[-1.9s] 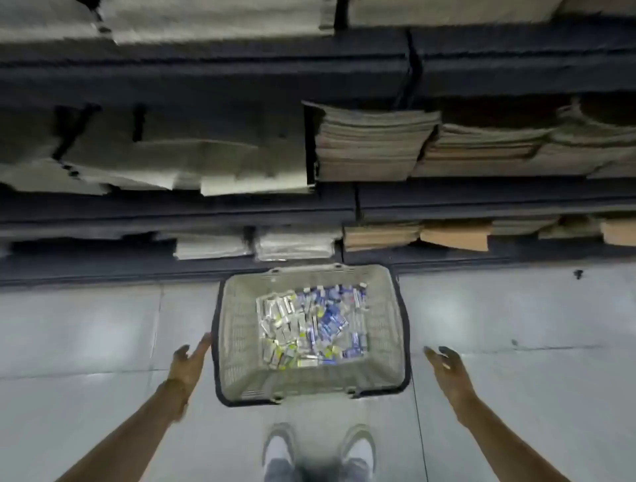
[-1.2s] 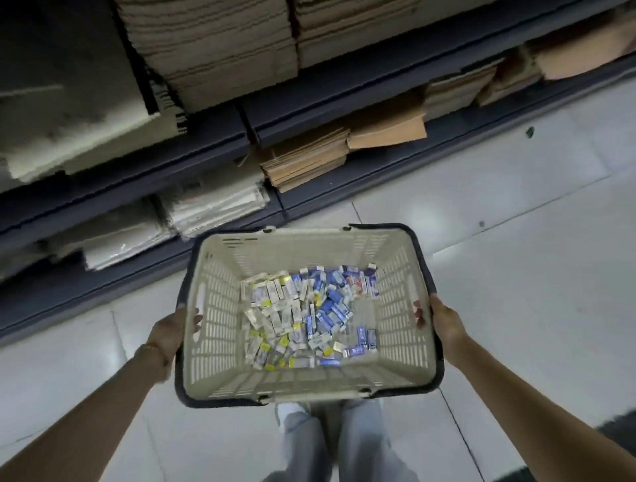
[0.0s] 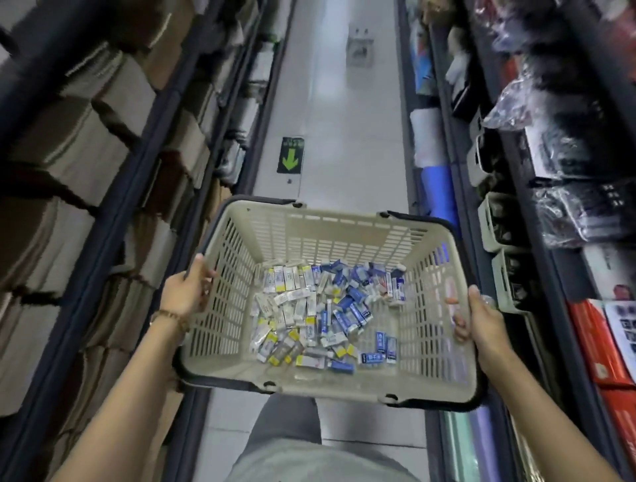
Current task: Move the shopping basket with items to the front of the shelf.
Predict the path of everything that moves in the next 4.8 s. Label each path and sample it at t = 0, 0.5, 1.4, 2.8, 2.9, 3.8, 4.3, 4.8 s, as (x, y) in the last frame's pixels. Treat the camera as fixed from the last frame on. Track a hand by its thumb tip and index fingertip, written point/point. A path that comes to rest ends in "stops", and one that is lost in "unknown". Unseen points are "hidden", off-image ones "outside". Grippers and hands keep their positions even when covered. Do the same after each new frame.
beige shopping basket: (330, 306) (350, 128) outside outside outside outside (308, 25) (303, 28)
left hand: (201, 252)/(217, 276) (254, 84)/(263, 101) outside outside outside outside (296, 38)/(303, 39) (293, 41)/(299, 43)
right hand: (471, 284)/(447, 300) (456, 113)/(437, 130) outside outside outside outside (305, 2)/(310, 6) (299, 4)/(302, 11)

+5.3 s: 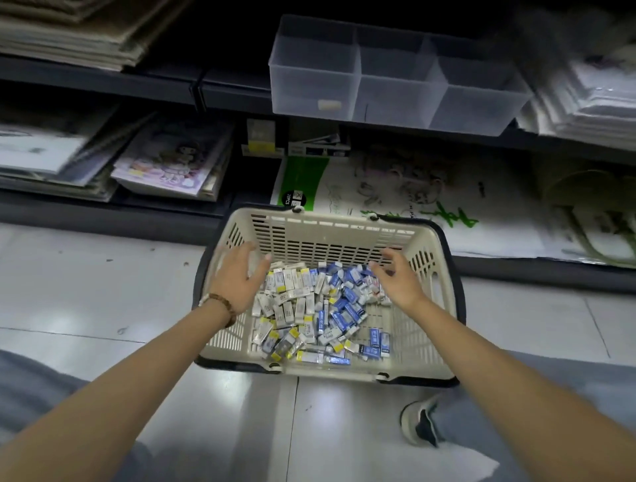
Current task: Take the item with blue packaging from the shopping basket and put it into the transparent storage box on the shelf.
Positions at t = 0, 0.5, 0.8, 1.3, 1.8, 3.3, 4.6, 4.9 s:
bunch of blue-wrapped erasers: hidden hidden hidden hidden (318, 306) (314, 306) (301, 303) (300, 304)
left hand: (270, 253)/(257, 240) (304, 300)/(297, 309) (314, 305)/(315, 317) (327, 315)/(316, 319) (316, 303)/(315, 303) (320, 286)/(331, 300) (312, 294)/(313, 300) (310, 290)/(311, 300)
right hand: (368, 261)/(378, 248) (350, 297)/(363, 296) (353, 308)/(364, 303) (353, 315)/(362, 317) (354, 314)/(361, 312) (335, 289)/(339, 292) (333, 299)/(342, 287) (319, 306)/(335, 291)

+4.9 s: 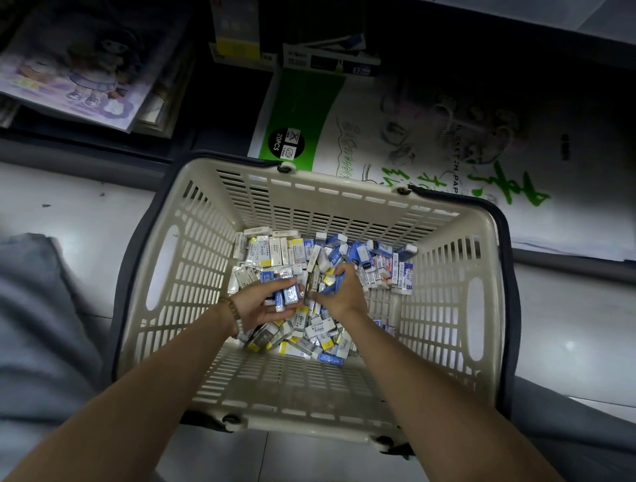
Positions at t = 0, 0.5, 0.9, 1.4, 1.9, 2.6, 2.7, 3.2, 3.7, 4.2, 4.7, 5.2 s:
bunch of blue-wrapped erasers: (285, 296) (294, 294) (298, 294) (282, 276) (278, 271) (329, 264) (343, 265) (345, 241) (364, 249) (374, 243) (292, 92) outside
small stack of blue-wrapped erasers: hidden hidden hidden hidden hidden (377, 304) (394, 308) (430, 278) (441, 307) (456, 282) (456, 116) hidden
left hand: (299, 281)/(301, 287) (309, 276)/(310, 286) (314, 277)/(316, 281) (287, 260)/(290, 269) (278, 253)/(282, 263) (382, 271)/(358, 237) (407, 274)/(376, 237) (401, 239)/(386, 220) (467, 293)/(409, 220) (464, 281)/(435, 259) (413, 111)/(413, 125) unknown
right hand: (311, 291)/(334, 274) (348, 291)/(351, 281) (339, 271)/(336, 256) (339, 275)/(335, 272) (319, 288)/(332, 288) (379, 308)/(394, 273) (391, 314)/(404, 280) (467, 315)/(423, 245) (461, 331)/(439, 241) (499, 304)/(446, 208) (527, 177)/(495, 5) unknown

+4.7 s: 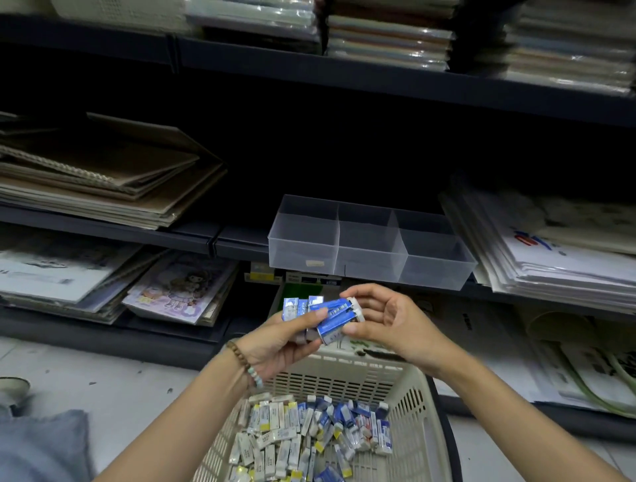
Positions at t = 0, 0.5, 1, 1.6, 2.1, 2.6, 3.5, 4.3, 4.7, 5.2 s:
bunch of blue-wrapped erasers: (299, 313) (258, 225) (260, 235) (258, 241) (256, 237) (293, 203) (330, 202) (326, 183) (331, 205) (302, 182)
small stack of blue-wrapped erasers: (338, 318) (311, 203) (293, 223) (294, 228) (290, 228) hidden hidden hidden (293, 218) (293, 218)
left hand: (327, 318)/(334, 319) (267, 206)/(280, 219) (268, 215)/(278, 230) (266, 221)/(279, 237) (265, 221)/(275, 233) (308, 191)/(315, 200) (332, 178)/(347, 187) (334, 167)/(342, 169) (289, 191)/(293, 180) (298, 186)/(295, 183)
right hand: (346, 330)/(340, 297) (318, 214)/(317, 196) (289, 230)/(293, 211) (289, 225)/(305, 233) (293, 218)/(303, 227) (311, 192)/(307, 195) (368, 188)/(360, 189) (334, 180)/(314, 194) (336, 200)/(343, 199) (329, 180)/(325, 182)

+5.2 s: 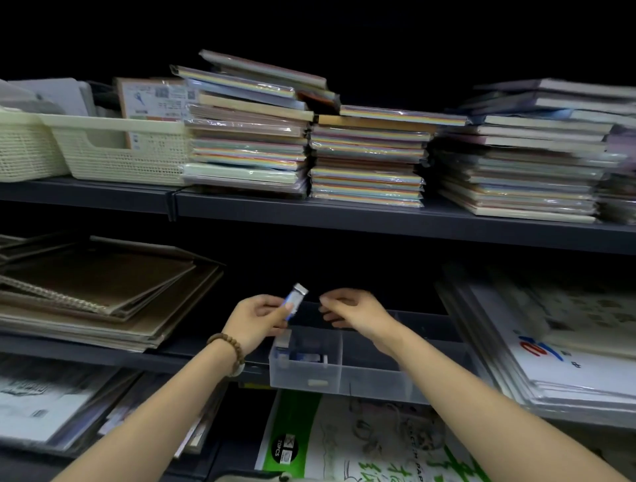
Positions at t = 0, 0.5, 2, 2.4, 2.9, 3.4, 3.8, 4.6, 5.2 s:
bunch of blue-wrapped erasers: (294, 301) (277, 315) (275, 318) (273, 331) (272, 326) (294, 331) (286, 307) (299, 333) (288, 341)
blue-wrapped eraser: (310, 358) (310, 358) (310, 358) (317, 361) (313, 326) hidden hidden hidden hidden
left hand: (290, 307)/(287, 301) (277, 316)/(277, 319) (279, 323)/(279, 314) (280, 334)/(279, 327) (277, 325)/(280, 319) (289, 311)/(306, 311) (289, 301)/(299, 297) (270, 328)/(275, 325) (277, 336)/(290, 333)
right hand: (321, 299)/(317, 298) (296, 335)/(303, 332) (306, 310)/(305, 315) (309, 356)/(315, 345) (305, 320)/(311, 317) (292, 327)/(293, 304) (291, 309)/(300, 292) (300, 330)/(299, 317) (284, 341)/(290, 331)

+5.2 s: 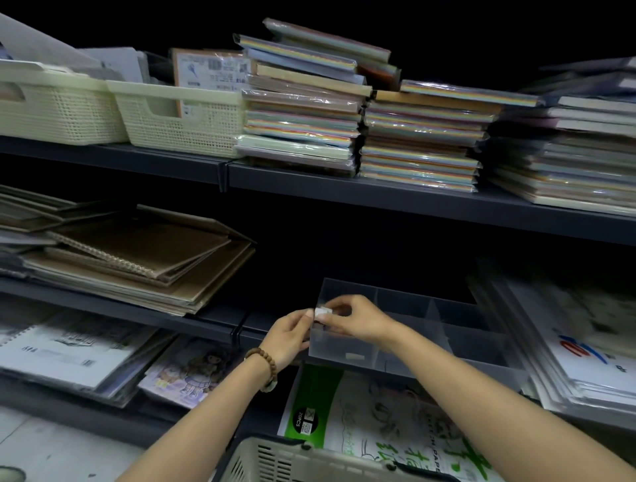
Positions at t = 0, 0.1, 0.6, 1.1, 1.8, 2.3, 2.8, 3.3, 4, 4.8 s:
bunch of blue-wrapped erasers: (322, 317) (322, 317) (320, 328) (318, 336) (311, 334) stops
left hand: (311, 311)/(323, 310) (312, 311)/(320, 311) (313, 319)/(315, 318) (316, 328)/(312, 320) (323, 358)/(324, 353) outside outside outside outside outside
right hand: (318, 317)/(323, 308) (320, 317)/(327, 311) (315, 327)/(325, 325) (320, 325)/(331, 332) (380, 338)/(370, 337) outside outside outside outside outside

